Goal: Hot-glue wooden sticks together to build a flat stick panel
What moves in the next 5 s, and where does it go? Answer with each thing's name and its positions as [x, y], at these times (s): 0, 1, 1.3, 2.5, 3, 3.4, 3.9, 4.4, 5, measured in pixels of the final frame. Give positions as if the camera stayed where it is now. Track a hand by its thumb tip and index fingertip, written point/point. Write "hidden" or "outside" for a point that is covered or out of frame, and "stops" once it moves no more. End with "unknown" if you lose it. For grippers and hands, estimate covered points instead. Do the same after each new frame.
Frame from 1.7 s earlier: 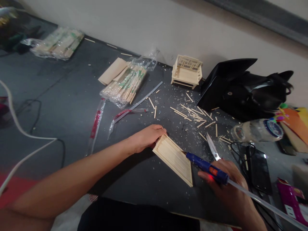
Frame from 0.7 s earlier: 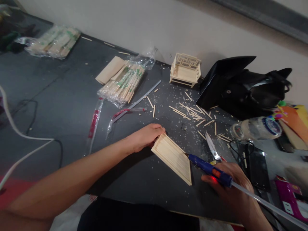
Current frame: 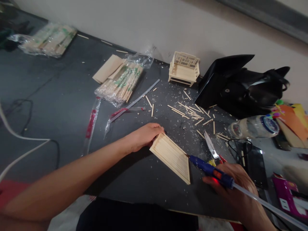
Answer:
blue hot glue gun: [212, 171] [203, 162] [199, 160] [216, 172] [187, 147] [183, 146] [186, 149] [193, 155] [203, 166]
right hand: [205, 178]/[213, 176] [196, 166]/[203, 170] [192, 163]/[199, 167] [209, 175]/[213, 174] [179, 151]/[187, 154] [175, 151]/[183, 152] [178, 152]/[186, 155] [185, 159]/[191, 161] [196, 169]/[200, 170]

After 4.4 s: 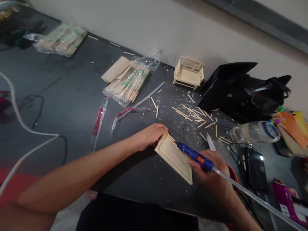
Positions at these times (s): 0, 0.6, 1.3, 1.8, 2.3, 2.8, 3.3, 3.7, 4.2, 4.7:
flat wooden stick panel: [174, 158] [174, 158] [174, 157] [177, 154] [190, 163] [177, 171] [171, 161] [168, 154] stops
blue hot glue gun: [196, 157] [206, 167] [215, 177] [232, 177] [238, 168] [219, 152] [206, 143] [199, 146] [195, 145] [192, 145]
left hand: [170, 131]/[168, 136] [170, 131]/[168, 136] [170, 131]/[168, 136] [167, 132]/[168, 135] [177, 148]/[180, 147] [183, 150]/[187, 149] unknown
right hand: [189, 159]/[194, 162] [200, 170]/[203, 172] [207, 179]/[213, 179] [221, 178]/[215, 177] [215, 164]/[215, 161] [197, 155]/[201, 152] [200, 149]/[194, 145] [194, 153]/[190, 152] [194, 154]/[192, 157] [188, 152]/[189, 154]

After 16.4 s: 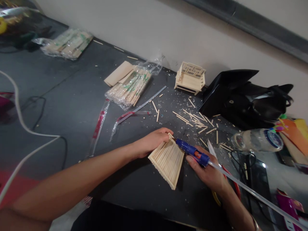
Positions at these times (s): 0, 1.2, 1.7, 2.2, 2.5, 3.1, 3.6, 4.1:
blue hot glue gun: [193, 152] [198, 156] [198, 157] [200, 158] [200, 159] [202, 160] [205, 162] [207, 164]
right hand: [187, 155]/[193, 162] [191, 158]/[198, 167] [192, 159]/[201, 169] [193, 159]/[203, 171] [194, 160]/[204, 172] [195, 162]/[206, 173] [198, 163]/[209, 175] [200, 166]/[209, 176]

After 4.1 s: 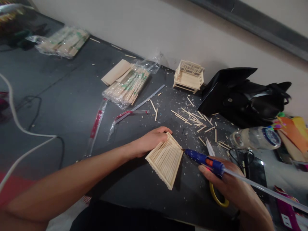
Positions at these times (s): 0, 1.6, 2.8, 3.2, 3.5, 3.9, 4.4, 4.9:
flat wooden stick panel: [166, 160] [174, 163] [174, 165] [173, 177] [173, 178] [173, 178] [173, 172] [173, 169]
blue hot glue gun: [205, 162] [203, 152] [204, 160] [200, 178] [192, 181] [188, 178] [193, 172] [196, 167]
left hand: [167, 141]/[173, 136] [172, 137]/[167, 135] [171, 137]/[176, 141] [176, 142]/[180, 150] [176, 140]/[179, 150] [177, 141]/[180, 150] [174, 137]/[178, 146] [171, 135]/[177, 143]
right hand: [198, 164]/[207, 174] [196, 155]/[203, 164] [199, 167]/[198, 170] [194, 192]/[191, 171] [183, 181]/[185, 170] [182, 176]/[184, 168] [190, 170]/[189, 166] [192, 165]/[193, 164]

